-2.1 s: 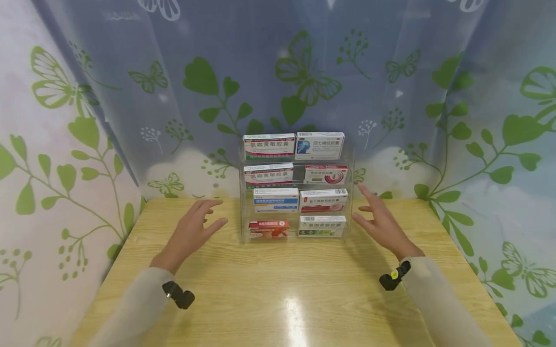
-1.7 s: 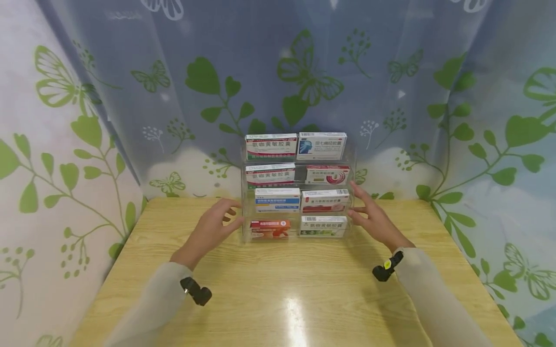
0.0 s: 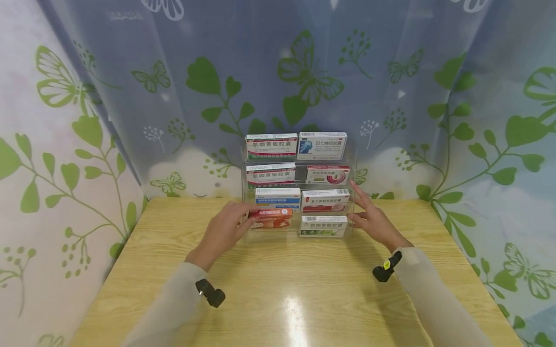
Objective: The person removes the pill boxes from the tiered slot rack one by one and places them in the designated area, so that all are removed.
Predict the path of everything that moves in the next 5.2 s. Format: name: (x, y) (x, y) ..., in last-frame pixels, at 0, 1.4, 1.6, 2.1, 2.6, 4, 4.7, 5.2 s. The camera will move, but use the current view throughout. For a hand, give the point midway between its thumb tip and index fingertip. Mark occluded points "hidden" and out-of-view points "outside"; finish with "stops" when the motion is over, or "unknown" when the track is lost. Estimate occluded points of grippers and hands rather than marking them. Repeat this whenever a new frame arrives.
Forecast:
red pill box: (271, 219) (226, 260) (223, 261) stops
left hand: (260, 212) (220, 244) (218, 246) (217, 248) (217, 243) (282, 217) (305, 223) (309, 220)

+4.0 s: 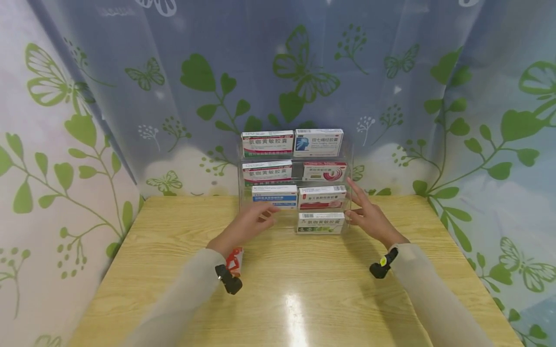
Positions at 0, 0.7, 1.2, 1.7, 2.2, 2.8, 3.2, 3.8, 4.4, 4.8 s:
white and green pill box: (321, 223) (321, 223) (322, 223) (308, 216) (282, 229) (269, 257) (266, 261) stops
left hand: (279, 214) (302, 220) (306, 217) (292, 210) (265, 218) (254, 240) (252, 244) stops

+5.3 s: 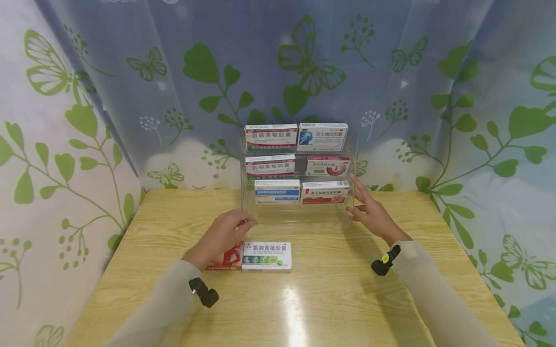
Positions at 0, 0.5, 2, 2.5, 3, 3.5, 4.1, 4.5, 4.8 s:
white, blue and yellow pill box: (277, 192) (277, 192) (279, 192) (266, 181) (267, 214) (297, 242) (315, 252) (317, 257) (316, 258)
left hand: (258, 222) (262, 190) (267, 184) (252, 178) (252, 206) (281, 227) (300, 234) (303, 237) (302, 239)

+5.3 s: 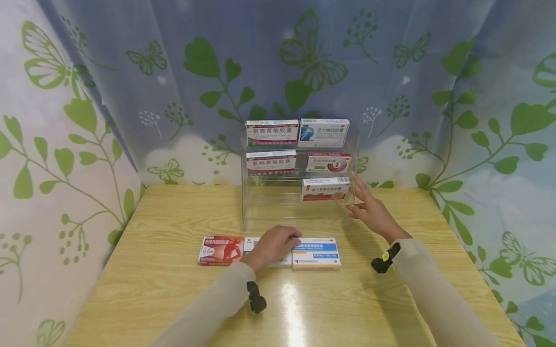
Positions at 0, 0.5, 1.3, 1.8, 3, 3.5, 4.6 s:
white pill box with red band: (326, 188) (326, 188) (326, 188) (326, 188) (316, 184) (287, 210) (211, 280)
left hand: (301, 235) (300, 237) (302, 204) (306, 186) (295, 180) (267, 199) (198, 259)

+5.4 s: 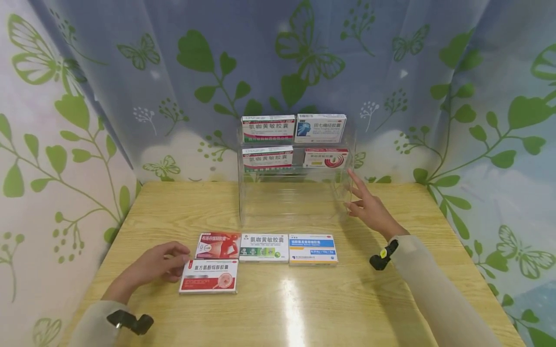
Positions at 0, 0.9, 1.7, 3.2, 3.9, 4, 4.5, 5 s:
white, magenta and green pill box: (268, 157) (268, 157) (268, 157) (265, 183) (266, 265) (266, 271) (265, 279) (264, 279)
left hand: (194, 252) (231, 171) (254, 155) (245, 178) (250, 249) (250, 254) (252, 259) (251, 260)

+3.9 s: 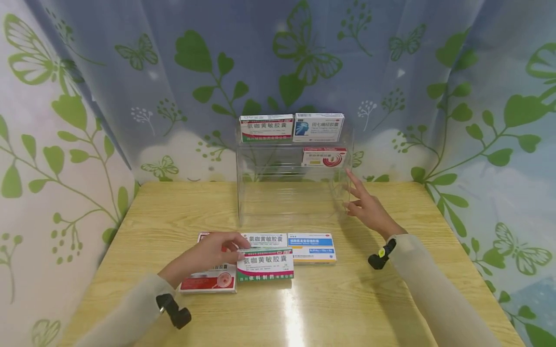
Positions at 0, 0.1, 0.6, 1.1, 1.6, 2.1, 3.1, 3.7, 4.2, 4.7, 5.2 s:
white, magenta and green pill box: (265, 264) (265, 270) (264, 278) stops
pill box with red swirl: (324, 157) (324, 157) (324, 157) (324, 157) (324, 157) (324, 157) (324, 157) (325, 157) (321, 156) (321, 182) (319, 270)
left hand: (249, 249) (249, 253) (251, 258) (250, 259) (251, 258) (252, 251) (293, 163) (308, 156) (306, 151) (301, 178) (302, 253)

